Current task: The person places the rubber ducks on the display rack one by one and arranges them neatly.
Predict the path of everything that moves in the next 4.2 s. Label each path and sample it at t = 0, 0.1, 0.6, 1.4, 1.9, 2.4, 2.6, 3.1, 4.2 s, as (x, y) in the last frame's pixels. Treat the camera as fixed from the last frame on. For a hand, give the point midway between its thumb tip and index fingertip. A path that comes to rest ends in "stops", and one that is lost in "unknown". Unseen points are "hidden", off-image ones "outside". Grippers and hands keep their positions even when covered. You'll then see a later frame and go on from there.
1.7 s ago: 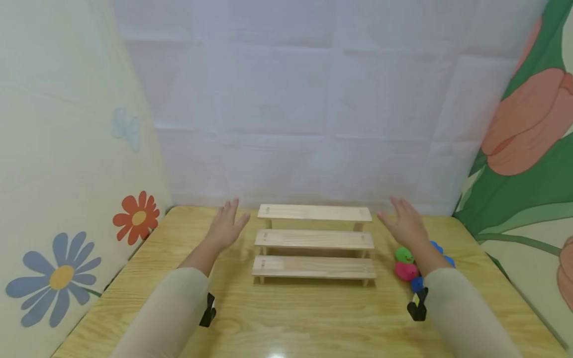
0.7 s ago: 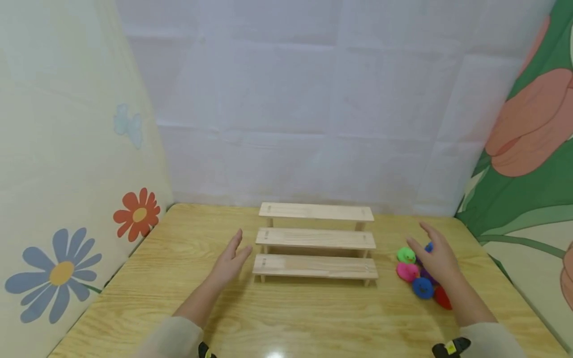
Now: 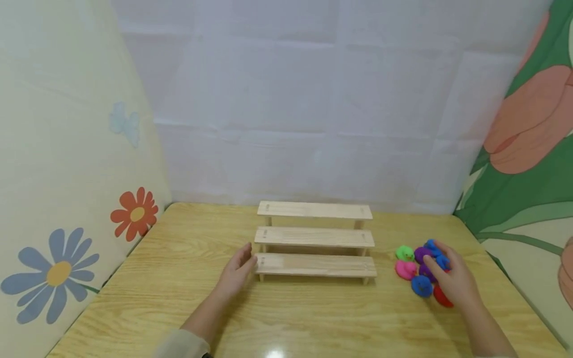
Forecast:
red rubber duck: (441, 296) (441, 296) (441, 296) (441, 296) (445, 293) (443, 293) (443, 293) (447, 288) (412, 254)
right hand: (410, 246) (414, 249) (425, 265) (423, 284) (422, 287) (421, 286) (421, 287) (425, 283) (390, 251)

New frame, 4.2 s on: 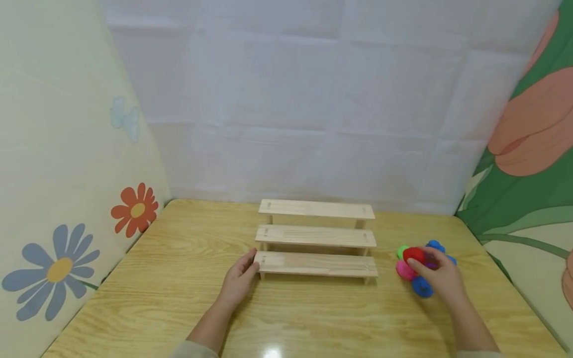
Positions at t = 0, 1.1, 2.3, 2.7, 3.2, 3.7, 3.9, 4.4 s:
red rubber duck: (415, 256) (363, 221) (321, 207) (308, 206) (294, 204) (289, 204) stops
right hand: (392, 251) (343, 218) (300, 203) (287, 202) (273, 201) (268, 200) stops

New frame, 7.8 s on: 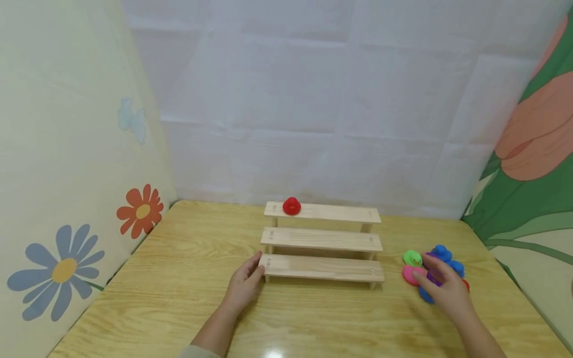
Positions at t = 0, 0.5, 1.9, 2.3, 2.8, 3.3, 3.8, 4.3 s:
blue rubber duck: (425, 293) (425, 293) (426, 291) (424, 292) (424, 290) (420, 278) (410, 263) (391, 247)
right hand: (396, 261) (403, 272) (402, 284) (400, 286) (401, 283) (398, 272) (388, 259) (372, 242)

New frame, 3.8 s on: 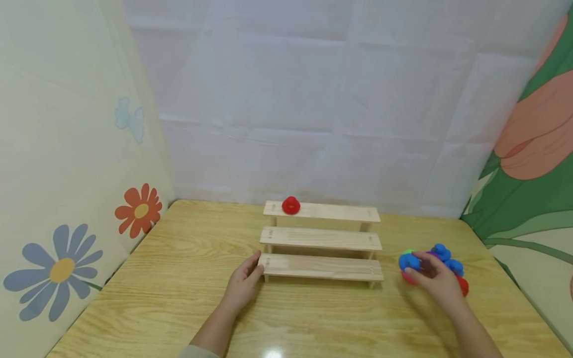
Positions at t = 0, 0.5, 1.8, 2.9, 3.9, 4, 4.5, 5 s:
blue rubber duck: (409, 263) (391, 246) (350, 216) (330, 209) stops
right hand: (387, 258) (371, 241) (331, 214) (309, 205) (308, 203) (309, 203) (317, 204) (332, 210)

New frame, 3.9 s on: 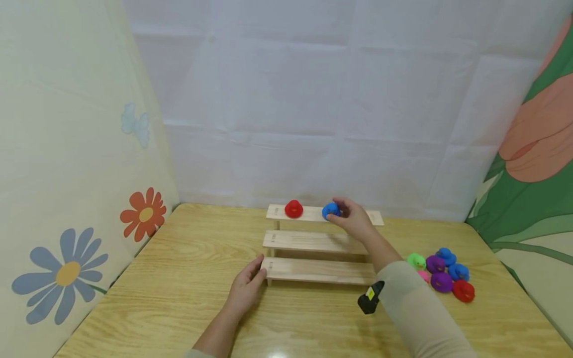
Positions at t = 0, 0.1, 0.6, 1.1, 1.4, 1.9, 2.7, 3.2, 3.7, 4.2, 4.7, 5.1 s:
right hand: (311, 206) (311, 206) (320, 207) (335, 213) (345, 219) (371, 230) (406, 250) (425, 266) (438, 275) (441, 280) stops

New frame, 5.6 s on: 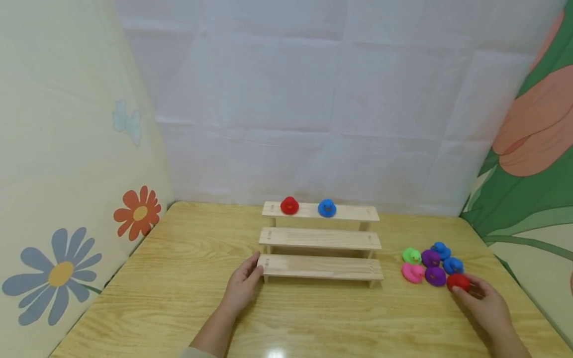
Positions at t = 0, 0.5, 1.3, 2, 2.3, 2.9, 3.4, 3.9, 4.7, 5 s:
red rubber duck: (458, 282) (458, 275) (437, 251) (407, 235) (396, 227) (381, 217) (369, 209) (360, 208) stops
right hand: (437, 276) (436, 270) (416, 248) (387, 230) (377, 223) (362, 213) (350, 206) (340, 205) (336, 206) (336, 205)

